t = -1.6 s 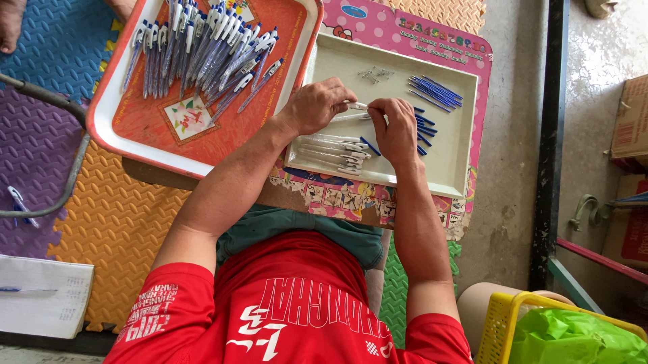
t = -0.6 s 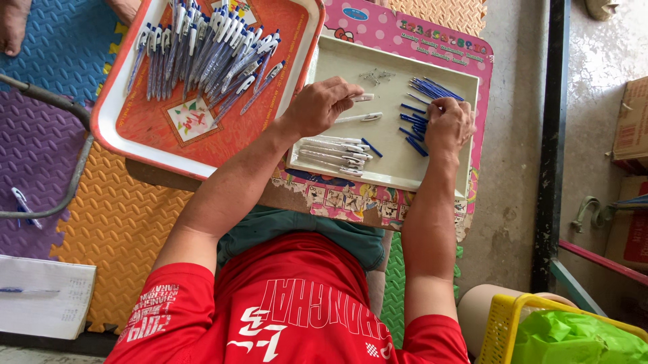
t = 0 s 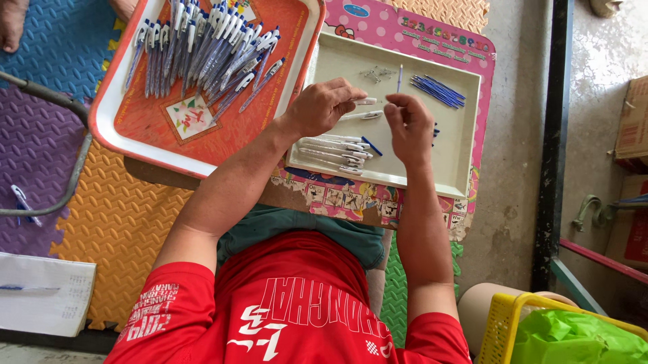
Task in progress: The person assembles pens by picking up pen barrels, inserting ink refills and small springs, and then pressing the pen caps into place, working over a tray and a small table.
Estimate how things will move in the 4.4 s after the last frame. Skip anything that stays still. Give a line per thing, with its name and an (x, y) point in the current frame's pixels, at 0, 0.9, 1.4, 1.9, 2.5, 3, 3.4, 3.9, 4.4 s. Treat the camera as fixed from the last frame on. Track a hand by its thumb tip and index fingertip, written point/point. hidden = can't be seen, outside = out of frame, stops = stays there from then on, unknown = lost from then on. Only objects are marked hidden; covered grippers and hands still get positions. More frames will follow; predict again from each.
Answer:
clear pen barrel with white clip: (352, 102) (354, 111) (355, 107) (348, 88) (344, 87) (347, 87) (354, 99) (353, 108) (356, 100)
blue ink refill: (399, 83) (390, 85) (396, 83) (372, 93) (390, 89) (400, 74) (384, 86) (381, 92) (417, 84)
left hand: (357, 104)/(367, 96) (359, 118)/(370, 103) (358, 106)/(367, 101) (368, 103)/(369, 107) (342, 81)/(359, 82) (347, 86)/(358, 79) (354, 98)/(368, 92) (357, 106)/(369, 104) (359, 99)/(367, 93)
right hand: (393, 105)/(390, 98) (379, 107)/(378, 101) (391, 103)/(385, 93) (363, 120)/(360, 117) (381, 106)/(378, 99) (385, 96)/(386, 84) (380, 102)/(377, 106) (376, 110)/(380, 110) (398, 113)/(414, 85)

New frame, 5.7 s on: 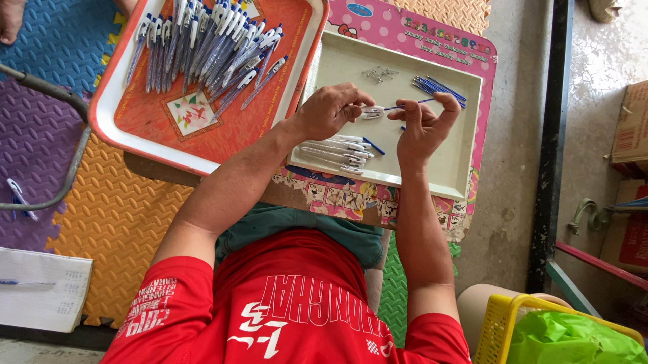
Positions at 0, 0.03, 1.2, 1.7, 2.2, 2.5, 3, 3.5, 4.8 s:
blue pen plunger cap: (375, 146) (375, 146) (387, 127) (387, 119) (384, 119) hidden hidden hidden hidden
clear pen barrel with white clip: (361, 116) (361, 116) (361, 116) (361, 116) (361, 116) (361, 116) (361, 116) (361, 116) (322, 51)
left hand: (361, 104)/(375, 102) (362, 105)/(375, 102) (355, 102)/(370, 97) (356, 107)/(372, 104) (358, 113)/(373, 112) (361, 115)/(373, 108) (366, 112)/(376, 100) (303, 38)/(327, 28) (323, 62)/(326, 52)
right hand: (413, 102)/(438, 93) (413, 102)/(434, 95) (394, 136)/(390, 129) (399, 127)/(395, 122) (392, 120)/(388, 118) (387, 115)/(395, 114) (385, 111)/(387, 105) (409, 102)/(410, 100) (428, 101)/(427, 97)

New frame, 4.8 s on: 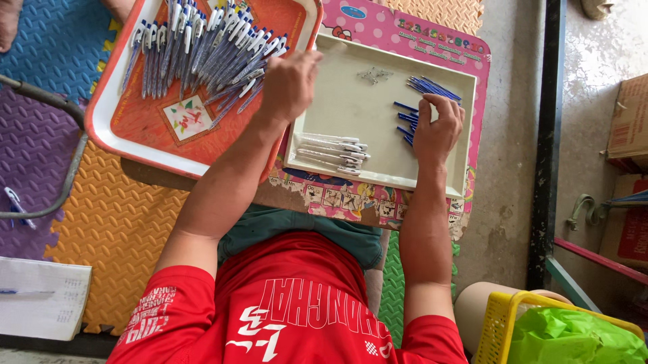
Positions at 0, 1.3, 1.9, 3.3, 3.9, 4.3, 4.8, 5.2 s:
clear pen barrel with white clip: (318, 53) (329, 50) (358, 74) (351, 82) (351, 92) stops
blue ink refill: hidden hidden hidden hidden (431, 91) (406, 88) (395, 91) (385, 93)
left hand: (319, 63)/(322, 54) (327, 60)/(333, 48) (341, 82)/(348, 75) (347, 92)/(353, 72) (348, 100)/(354, 85) stops
right hand: (425, 100)/(424, 96) (315, 125)/(314, 120) (396, 82)/(400, 61) (443, 94)/(445, 89) (436, 94)/(438, 90) (410, 87)/(409, 85) (399, 89)/(399, 88) (392, 91)/(393, 91)

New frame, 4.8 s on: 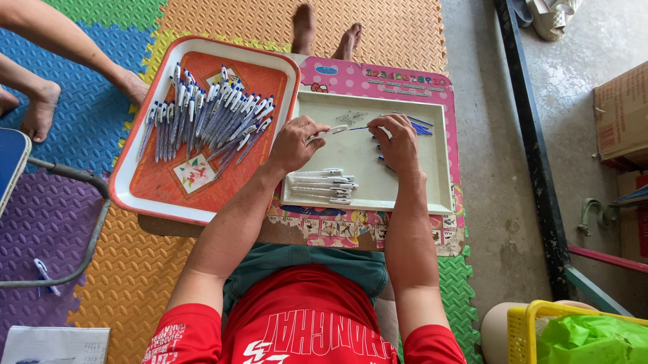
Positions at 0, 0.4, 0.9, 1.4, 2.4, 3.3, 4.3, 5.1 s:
blue ink refill: (367, 127) (358, 130) (348, 134) hidden hidden hidden hidden hidden
right hand: (370, 125)/(369, 125) (364, 128)/(364, 127) (356, 138)/(346, 111) (381, 137)/(382, 131) (352, 132)/(350, 131) (362, 123)/(366, 108) (356, 123)/(355, 117) (371, 118)/(370, 113)

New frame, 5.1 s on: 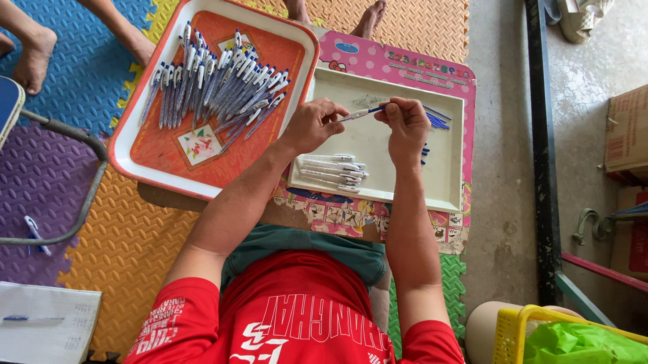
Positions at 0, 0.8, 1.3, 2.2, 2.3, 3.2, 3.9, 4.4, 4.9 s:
clear pen barrel with white clip: (346, 118) (344, 118) (344, 118) (346, 118) (345, 119) (344, 115) (313, 84) (219, 68) hidden
left hand: (345, 124)/(349, 114) (342, 123)/(347, 113) (344, 124)/(349, 115) (345, 127)/(347, 118) (346, 128)/(347, 119) (345, 122)/(348, 115) (315, 88)/(315, 75) (228, 71)/(218, 61) (344, 170)/(347, 156)
right hand: (392, 105)/(392, 100) (389, 106)/(389, 100) (376, 111)/(376, 104) (384, 106)/(383, 101) (383, 106)/(382, 102) (369, 111)/(365, 101) (382, 106)/(382, 99) (428, 116)/(427, 113) (380, 121)/(381, 113)

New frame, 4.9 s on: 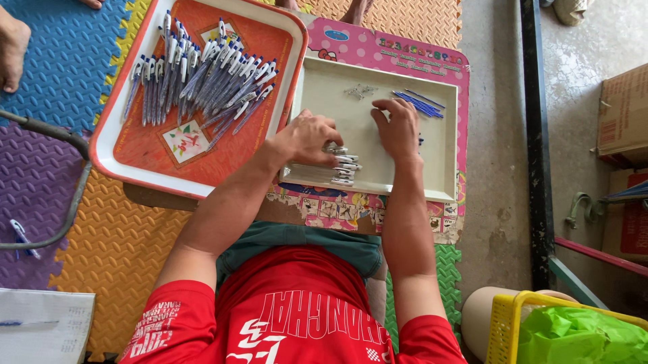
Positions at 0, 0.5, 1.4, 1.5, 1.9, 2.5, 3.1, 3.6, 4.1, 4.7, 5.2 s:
clear pen barrels with white clips: (330, 149) (332, 143) (330, 112) (329, 112) (327, 120) stops
small metal spring: hidden hidden (358, 105) (356, 106) (342, 119) stops
left hand: (337, 163)/(340, 148) (341, 155)/(341, 143) (335, 114)/(340, 105) (335, 114)/(340, 105) (340, 119)/(342, 114) (340, 111)/(338, 112) (338, 115)/(338, 117) (336, 117)/(336, 113) (337, 114)/(339, 110) (337, 110)/(336, 104) (337, 111)/(336, 104)
right hand: (373, 112)/(373, 103) (355, 108)/(356, 99) (362, 110)/(363, 101) (358, 112)/(358, 103) (344, 125)/(346, 118) (347, 123)/(346, 107) (345, 127)/(351, 111) (359, 112)/(360, 107) (347, 115)/(346, 110) (340, 122)/(343, 119) (344, 120)/(346, 118)

